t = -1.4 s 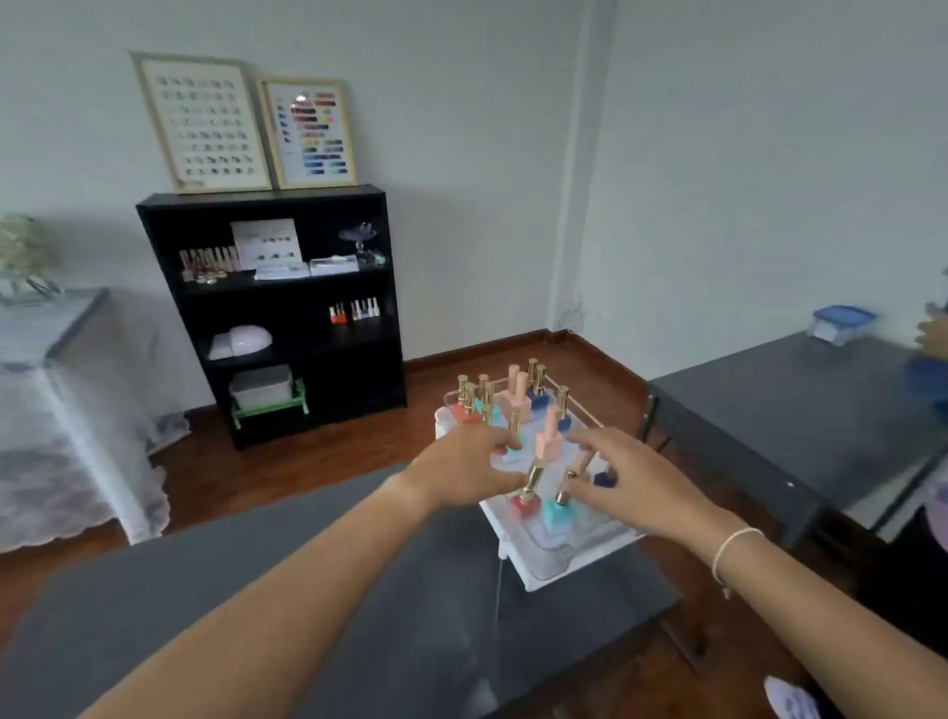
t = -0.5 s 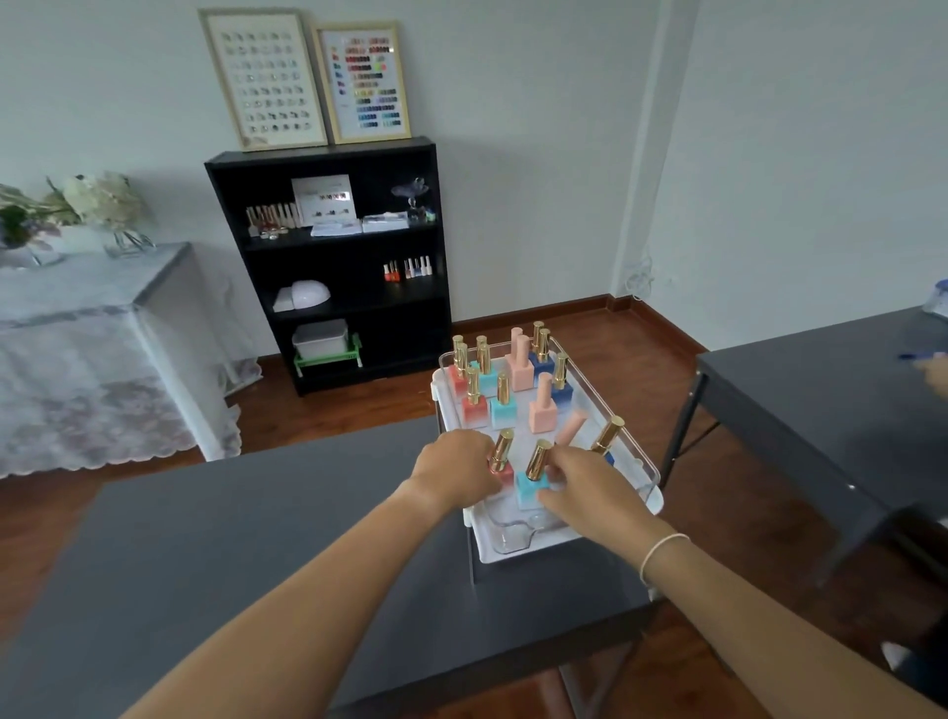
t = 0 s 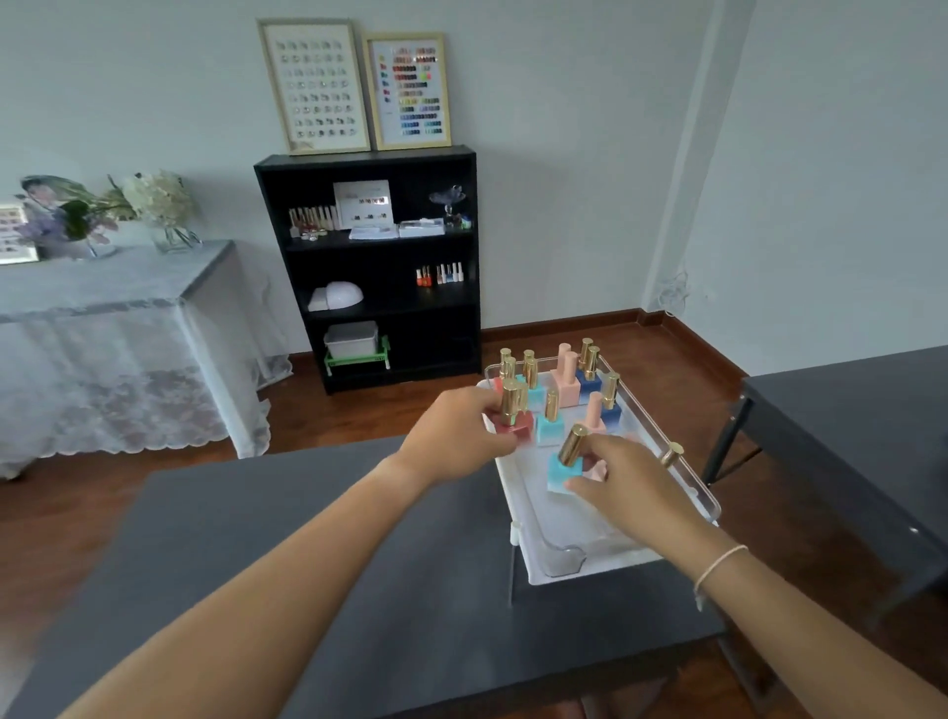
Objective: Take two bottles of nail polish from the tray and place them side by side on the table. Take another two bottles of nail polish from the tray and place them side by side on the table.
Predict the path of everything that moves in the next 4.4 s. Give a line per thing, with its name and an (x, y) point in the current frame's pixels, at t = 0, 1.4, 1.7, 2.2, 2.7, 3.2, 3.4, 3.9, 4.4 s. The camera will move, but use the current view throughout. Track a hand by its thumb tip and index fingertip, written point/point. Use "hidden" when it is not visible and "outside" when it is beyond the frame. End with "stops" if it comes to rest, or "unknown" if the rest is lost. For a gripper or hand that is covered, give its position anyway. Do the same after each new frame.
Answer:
red nail polish bottle with gold cap: (511, 414) (175, 559) (182, 553) stops
turquoise nail polish bottle with gold cap: (566, 464) (244, 547) stops
pink nail polish bottle with pink cap: (595, 473) (595, 473) (595, 473) (595, 473) (595, 473) (595, 473) (595, 473) (605, 471) (530, 413)
dark blue nail polish bottle with gold cap: (668, 458) (668, 458) (668, 458) (668, 458) (668, 458) (668, 458) (668, 458) (654, 481) (640, 453)
left hand: (526, 433)/(519, 429) (169, 571)/(160, 568) (178, 565)/(175, 557) (198, 503)/(210, 464) (444, 425)/(456, 395) (602, 466)/(600, 437) (609, 477)/(601, 454) (613, 485)/(604, 476) (543, 428)/(521, 426)
right hand: (561, 475)/(564, 455) (247, 557)/(252, 535) (244, 557)/(251, 535) (282, 508)/(290, 483) (522, 414)/(518, 387) (676, 480)/(671, 446) (666, 476)/(676, 427) (656, 493)/(650, 467) (633, 467)/(637, 445)

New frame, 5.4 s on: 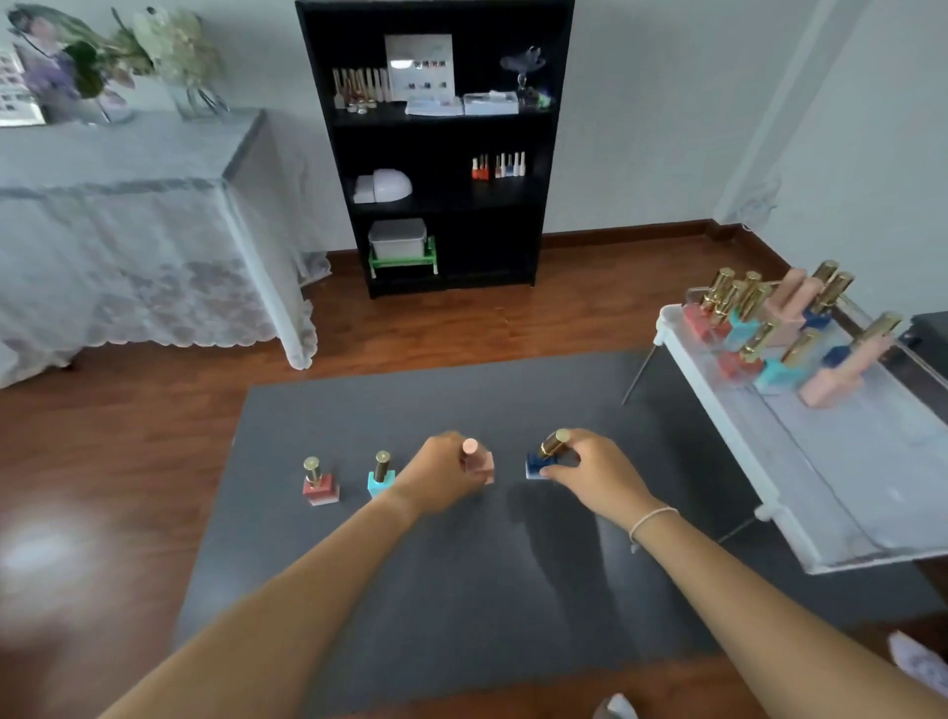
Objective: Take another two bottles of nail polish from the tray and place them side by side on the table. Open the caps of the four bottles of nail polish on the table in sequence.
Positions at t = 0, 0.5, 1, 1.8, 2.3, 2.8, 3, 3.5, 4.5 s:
red nail polish bottle with gold cap: (318, 483) (318, 483) (318, 483) (318, 483) (324, 480) (298, 463) (290, 455) (295, 449) (280, 455)
left hand: (485, 475)/(472, 482) (467, 477)/(474, 481) (459, 490)/(453, 450) (304, 527)/(293, 486) (327, 494)/(326, 485) (291, 480)/(290, 469) (279, 474)/(283, 459) (286, 466)/(289, 452) (279, 469)/(281, 452)
right hand: (541, 470)/(543, 451) (534, 470)/(536, 455) (543, 450)/(550, 411) (332, 468)/(324, 445) (318, 465)/(307, 444) (320, 444)/(314, 439) (304, 438)/(315, 436) (320, 444)/(324, 434) (300, 430)/(333, 450)

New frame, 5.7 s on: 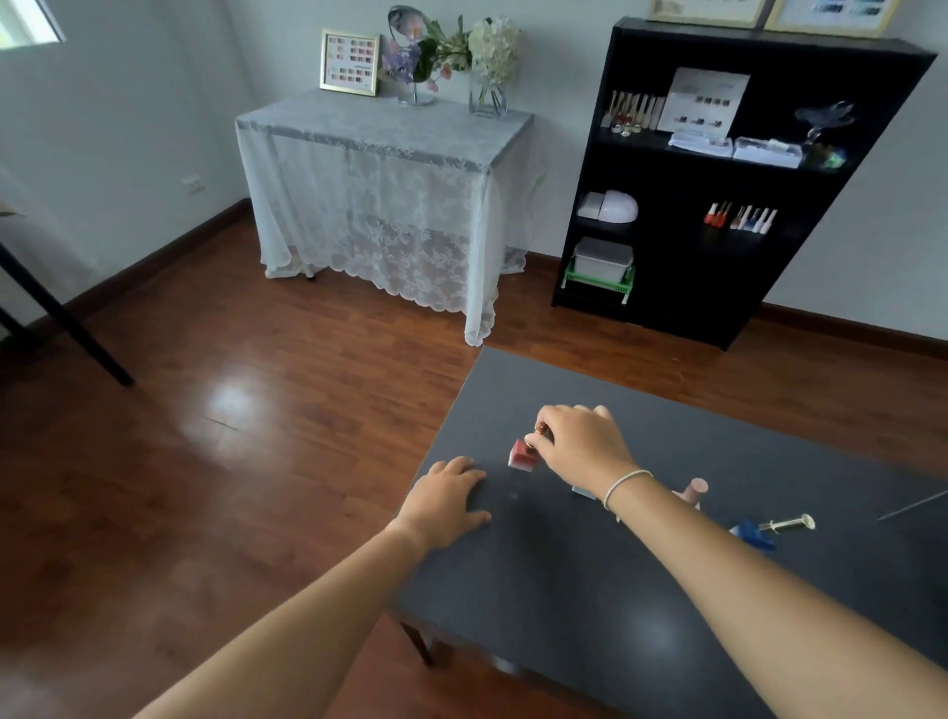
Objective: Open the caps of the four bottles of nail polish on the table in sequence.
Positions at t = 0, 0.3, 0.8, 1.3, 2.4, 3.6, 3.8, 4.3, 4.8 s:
turquoise nail polish bottle with gold cap: (582, 491) (582, 491) (582, 491) (603, 476) (618, 449) (622, 459) (622, 459) (613, 468) (603, 476)
left hand: (490, 512)/(484, 466) (489, 513)/(484, 470) (576, 519)/(567, 467) (596, 493)/(598, 479) (609, 459)/(615, 445) (611, 469)/(618, 452) (611, 467)/(617, 452) (602, 488)/(599, 447) (554, 546)/(547, 501)
right hand: (529, 426)/(542, 429) (524, 431)/(539, 429) (621, 433)/(627, 434) (642, 458)/(631, 429) (644, 442)/(659, 445) (645, 445)/(660, 462) (637, 440)/(661, 463) (633, 445)/(646, 458) (599, 446)/(614, 448)

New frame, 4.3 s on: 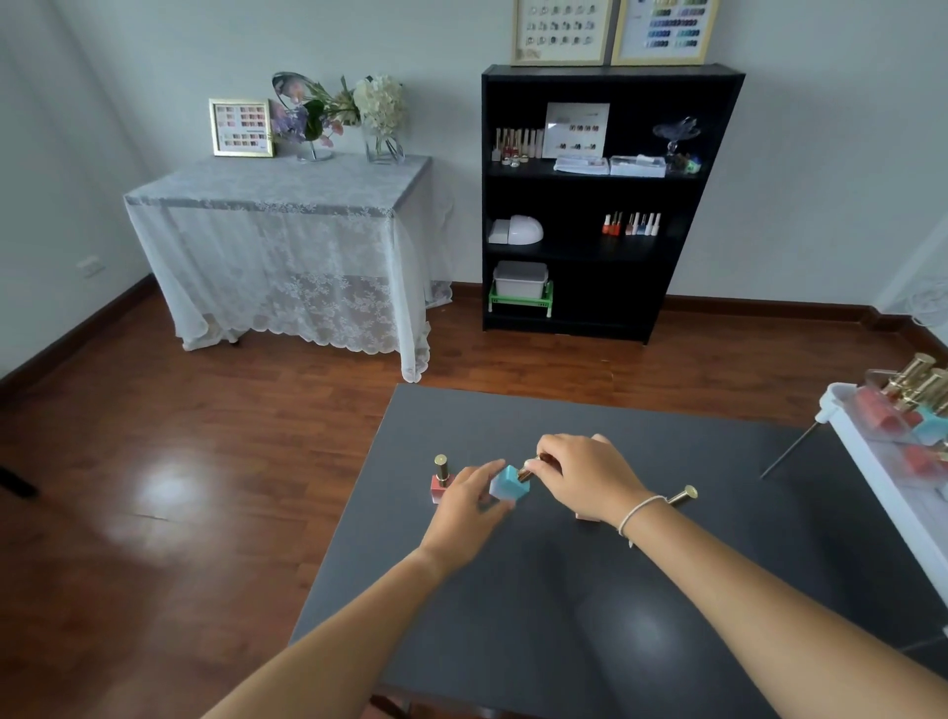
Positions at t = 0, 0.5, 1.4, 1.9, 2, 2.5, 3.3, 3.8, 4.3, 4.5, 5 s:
pink nail polish bottle with pink cap: (587, 516) (587, 516) (587, 516) (605, 494) (601, 490) (589, 469) (608, 451) (604, 455) (596, 462) stops
left hand: (512, 501)/(505, 462) (478, 568)/(469, 525) (588, 521)/(586, 497) (607, 506)/(600, 501) (606, 502)/(597, 496) (600, 477)/(596, 474) (614, 460)/(617, 457) (609, 465)/(611, 461) (601, 470)/(602, 467) (604, 471)/(599, 465) (605, 478)/(600, 471)
right hand: (528, 454)/(544, 464) (502, 462)/(520, 460) (630, 459)/(636, 460) (635, 473)/(612, 448) (630, 470)/(609, 452) (617, 443)/(615, 450) (632, 441)/(635, 434) (632, 447)/(638, 447) (624, 444)/(660, 471) (627, 453)/(641, 459) (629, 451)/(640, 462)

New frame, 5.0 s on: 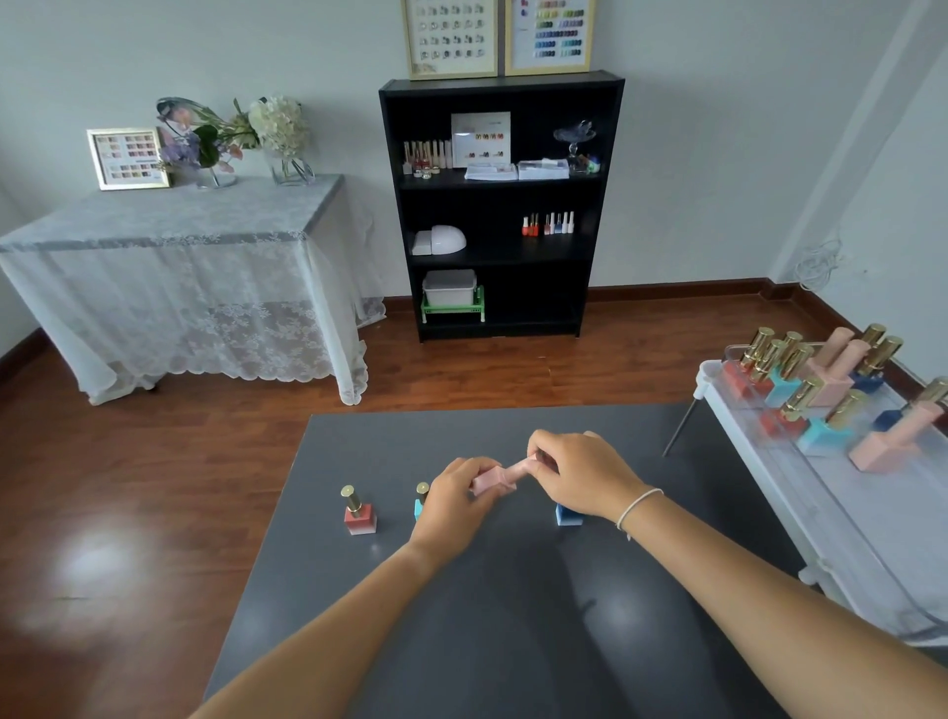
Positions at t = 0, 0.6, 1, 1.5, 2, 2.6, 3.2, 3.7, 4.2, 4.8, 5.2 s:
pink nail polish bottle with pink cap: (502, 474) (504, 495) (498, 502) stops
dark blue nail polish bottle with gold cap: (569, 514) (569, 514) (569, 514) (569, 514) (614, 494) (601, 482) (594, 485) (596, 482) (592, 484) (589, 487) (585, 498)
left hand: (509, 483)/(505, 477) (483, 554)/(468, 509) (465, 588)/(461, 550) (560, 547)/(546, 506) (588, 518)/(580, 508) (576, 499)/(577, 489) (573, 494)/(573, 487) (581, 490)/(581, 484) (579, 492)/(579, 483) (574, 492)/(575, 483) (568, 534)/(558, 497)
right hand: (528, 453)/(539, 462) (496, 463)/(522, 474) (480, 478)/(505, 478) (578, 435)/(591, 443) (606, 486)/(599, 461) (624, 463)/(616, 463) (609, 457)/(625, 474) (615, 449)/(639, 481) (614, 458)/(631, 475) (610, 453)/(643, 484) (587, 465)/(619, 485)

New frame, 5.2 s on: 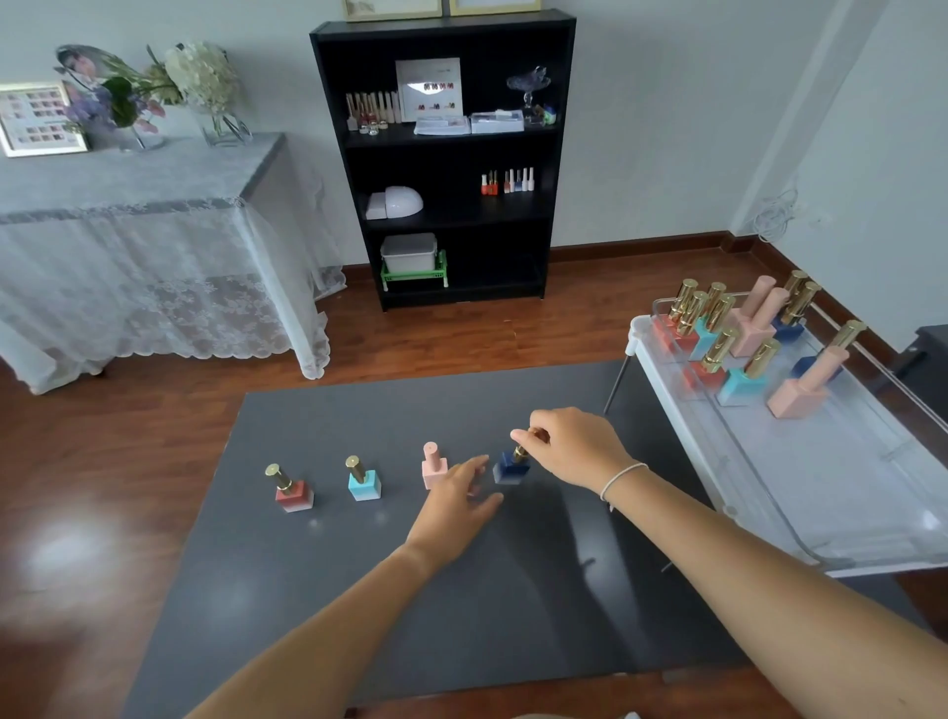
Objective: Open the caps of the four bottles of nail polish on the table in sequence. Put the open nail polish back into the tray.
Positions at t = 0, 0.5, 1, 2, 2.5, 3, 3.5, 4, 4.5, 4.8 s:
red nail polish bottle with gold cap: (290, 489) (290, 489) (290, 489) (305, 436) (614, 353) (754, 385) (718, 385) (702, 365) stops
turquoise nail polish bottle with gold cap: (361, 480) (361, 480) (361, 480) (375, 417) (712, 343) (806, 391) (774, 381) (737, 361) stops
left hand: (501, 497)/(493, 461) (451, 535)/(451, 507) (350, 497)/(357, 485) (288, 422)/(296, 392) (614, 323)/(636, 280) (779, 362)/(805, 331) (739, 361)/(751, 343) (721, 332)/(727, 314) (720, 334)/(723, 312) (721, 337)/(727, 306)
right hand: (516, 428)/(548, 446) (503, 435)/(534, 443) (425, 426)/(453, 424) (388, 397)/(376, 383) (735, 296)/(716, 272) (822, 361)/(802, 340) (787, 345)/(773, 328) (753, 322)/(738, 312) stops

